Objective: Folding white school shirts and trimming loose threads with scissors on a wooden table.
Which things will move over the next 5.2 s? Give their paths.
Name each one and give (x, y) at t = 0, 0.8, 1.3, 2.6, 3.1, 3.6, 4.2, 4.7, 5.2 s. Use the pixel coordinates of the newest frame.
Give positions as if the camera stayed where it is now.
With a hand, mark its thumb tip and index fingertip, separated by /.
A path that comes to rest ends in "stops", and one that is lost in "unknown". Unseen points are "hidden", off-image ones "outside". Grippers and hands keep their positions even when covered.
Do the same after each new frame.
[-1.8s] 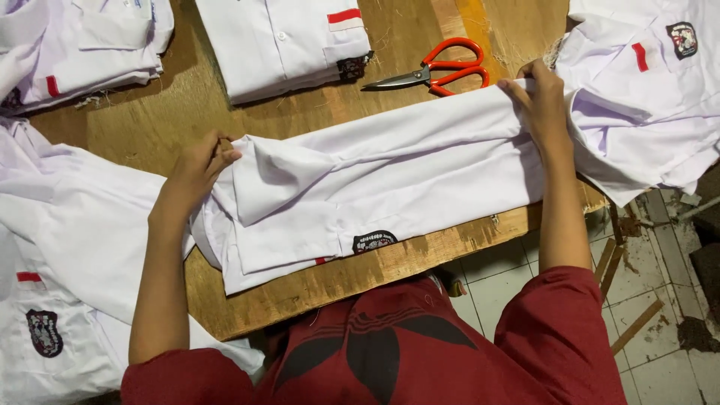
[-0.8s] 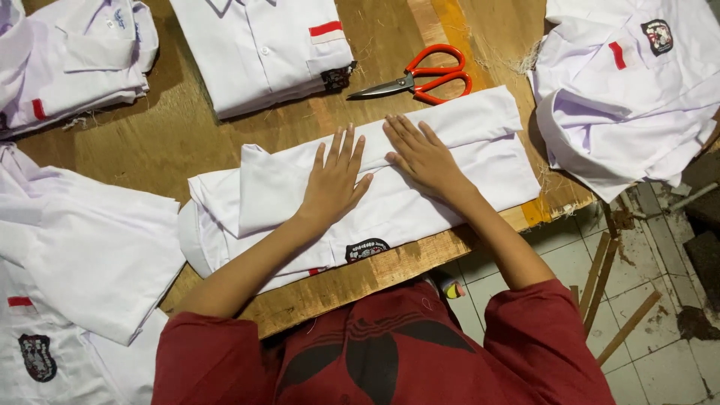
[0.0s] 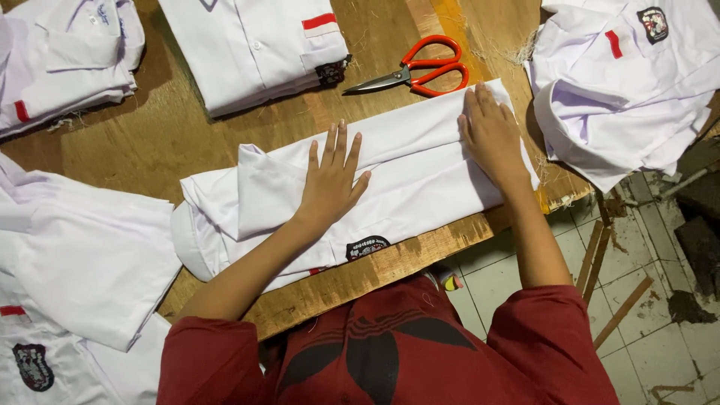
white school shirt: (366, 189) (354, 191) (355, 195) (347, 199) (341, 198) (349, 192) (358, 189) stops
left hand: (368, 172)/(360, 136) (248, 191)/(219, 181) (234, 250)/(250, 243) (215, 197)/(221, 190) (263, 220)/(275, 208) (286, 237)/(285, 194) (211, 182)/(204, 172) (200, 177)/(200, 182) (221, 185)/(222, 177)
right hand: (460, 116)/(467, 90) (364, 162)/(353, 152) (338, 236)/(326, 220) (335, 215)/(299, 202) (333, 220)/(335, 227) (336, 246)/(301, 192) (342, 136)/(331, 122) (339, 131)/(346, 131) (328, 138)/(324, 135)

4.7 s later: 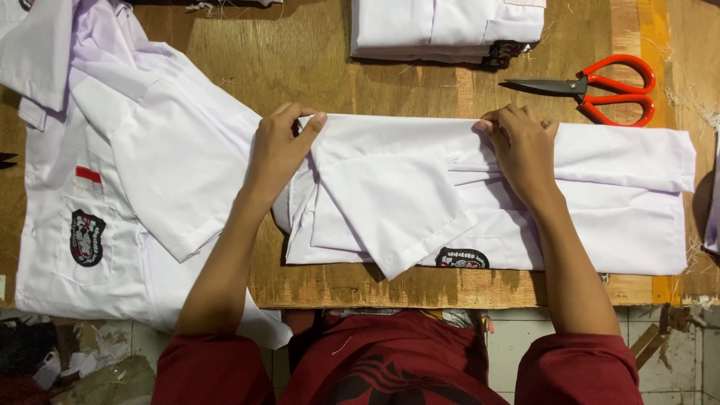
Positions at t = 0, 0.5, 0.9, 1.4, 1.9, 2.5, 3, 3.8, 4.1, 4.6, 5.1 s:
left hand: (324, 114)/(317, 120) (346, 131)/(351, 123) (380, 172)/(389, 138) (383, 174)/(388, 142) (382, 174)/(391, 137) (377, 174)/(388, 144) (373, 164)/(392, 152) (360, 157)/(346, 137) (348, 156)/(337, 130) (389, 177)/(400, 141) (387, 180)/(387, 141)
right hand: (478, 123)/(483, 126) (471, 126)/(468, 120) (461, 156)/(453, 121) (607, 171)/(602, 141) (644, 157)/(656, 128) (465, 219)/(446, 203) (454, 168)/(451, 163) (437, 147)/(446, 126) (438, 137)/(454, 127) (440, 136)/(438, 128) (443, 143)/(434, 126)

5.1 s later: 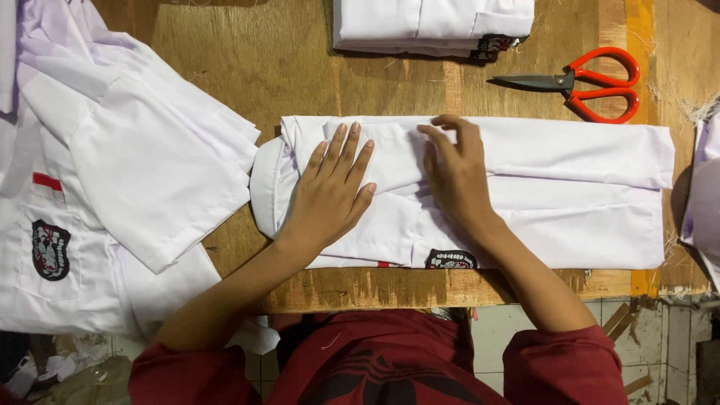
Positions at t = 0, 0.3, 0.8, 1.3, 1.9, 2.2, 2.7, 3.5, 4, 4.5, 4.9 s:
white school shirt: (464, 194) (463, 194) (468, 195) (460, 198) (452, 193) (455, 192) (446, 191) (455, 195) (420, 199) (420, 199) (412, 197)
left hand: (374, 183)/(373, 142) (373, 183)/(374, 145) (372, 183)/(361, 136) (373, 186)/(360, 137) (373, 186)/(359, 136) (373, 185)/(359, 136) (373, 186)/(359, 138) (375, 188)/(361, 141) (460, 194)/(464, 162) (564, 125)/(540, 117) (571, 132)/(540, 135)
right hand: (431, 144)/(422, 127) (370, 194)/(368, 146) (397, 174)/(399, 134) (539, 165)/(538, 130) (615, 161)/(635, 135) (624, 168)/(648, 146) (655, 173)/(679, 168) (641, 169)/(671, 175) (516, 178)/(527, 173) (509, 276)/(533, 239) (553, 262)/(543, 247)

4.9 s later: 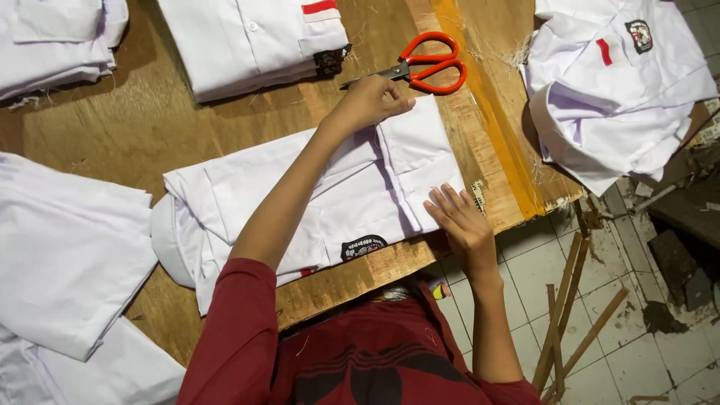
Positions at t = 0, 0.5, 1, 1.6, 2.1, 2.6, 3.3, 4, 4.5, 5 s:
left hand: (416, 102)/(396, 113) (407, 116)/(376, 106) (407, 136)/(406, 131) (405, 176)/(402, 170) (401, 173)/(400, 169) (403, 173)/(401, 169) (403, 174)/(403, 170) (404, 174)/(403, 170) (361, 106)/(367, 107) (366, 129)/(355, 129)
right hand: (447, 211)/(427, 201) (436, 226)/(421, 197) (421, 200)/(423, 185) (396, 192)/(400, 192) (495, 178)/(487, 177) (421, 192)/(430, 188) (405, 191)/(411, 192) (419, 196)/(425, 195) (488, 172)/(492, 164) (421, 185)/(421, 171)

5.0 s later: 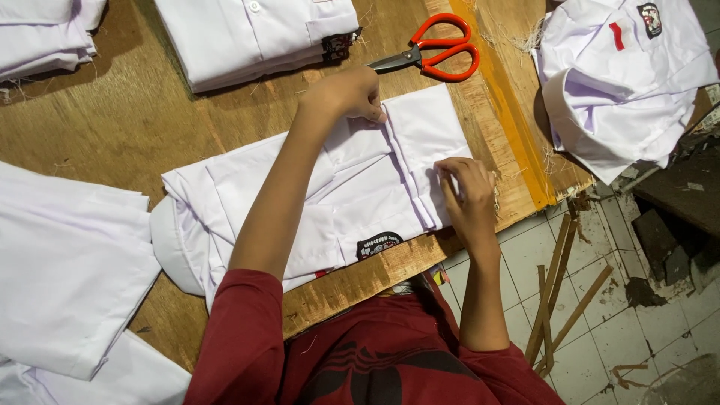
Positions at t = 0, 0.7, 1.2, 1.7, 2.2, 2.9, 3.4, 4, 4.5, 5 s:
left hand: (380, 121)/(369, 121) (331, 64)/(346, 53) (400, 126)/(403, 99) (400, 126)/(402, 100) (399, 127)/(402, 100) (398, 127)/(401, 98) (463, 144)/(471, 118) (462, 160)/(468, 119) stops
right hand: (438, 179)/(439, 165) (440, 182)/(440, 166) (417, 196)/(413, 165) (411, 172)/(413, 173) (395, 144)/(398, 143) (545, 130)/(531, 148) (420, 201)/(438, 164) (434, 220)/(451, 176) (442, 213)/(442, 184) (445, 219)/(455, 184)

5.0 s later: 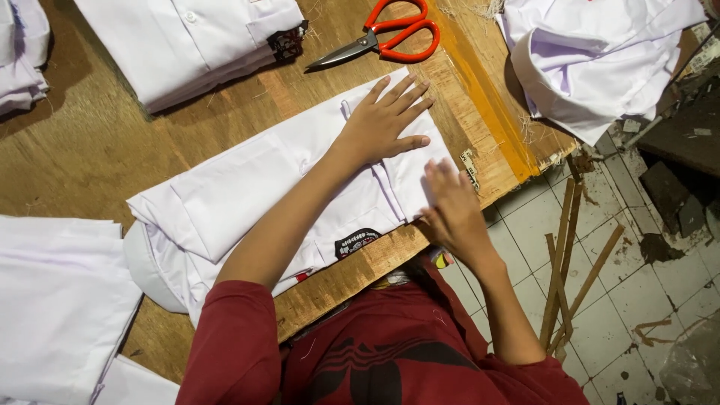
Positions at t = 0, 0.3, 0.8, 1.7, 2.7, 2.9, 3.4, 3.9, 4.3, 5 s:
white school shirt: (290, 201) (291, 202) (293, 201) (295, 201) (338, 185) (360, 180) (288, 194) (285, 200) (294, 209) (307, 216)
left hand: (429, 143)/(433, 98) (431, 144)/(432, 100) (432, 143)/(432, 99) (434, 143)/(433, 100) (447, 75)/(458, 75) (454, 77)/(458, 56) (222, 167)/(230, 151) (215, 184)/(231, 169) (234, 174)/(214, 145) (226, 241)/(217, 225)
right hand: (420, 207)/(426, 170) (428, 239)/(425, 237) (415, 223)/(396, 205) (444, 193)/(443, 196) (426, 189)/(440, 180) (457, 177)/(465, 175) (302, 253)/(285, 246) (292, 267)/(267, 264) (275, 294)/(252, 280) (331, 171)/(342, 151)

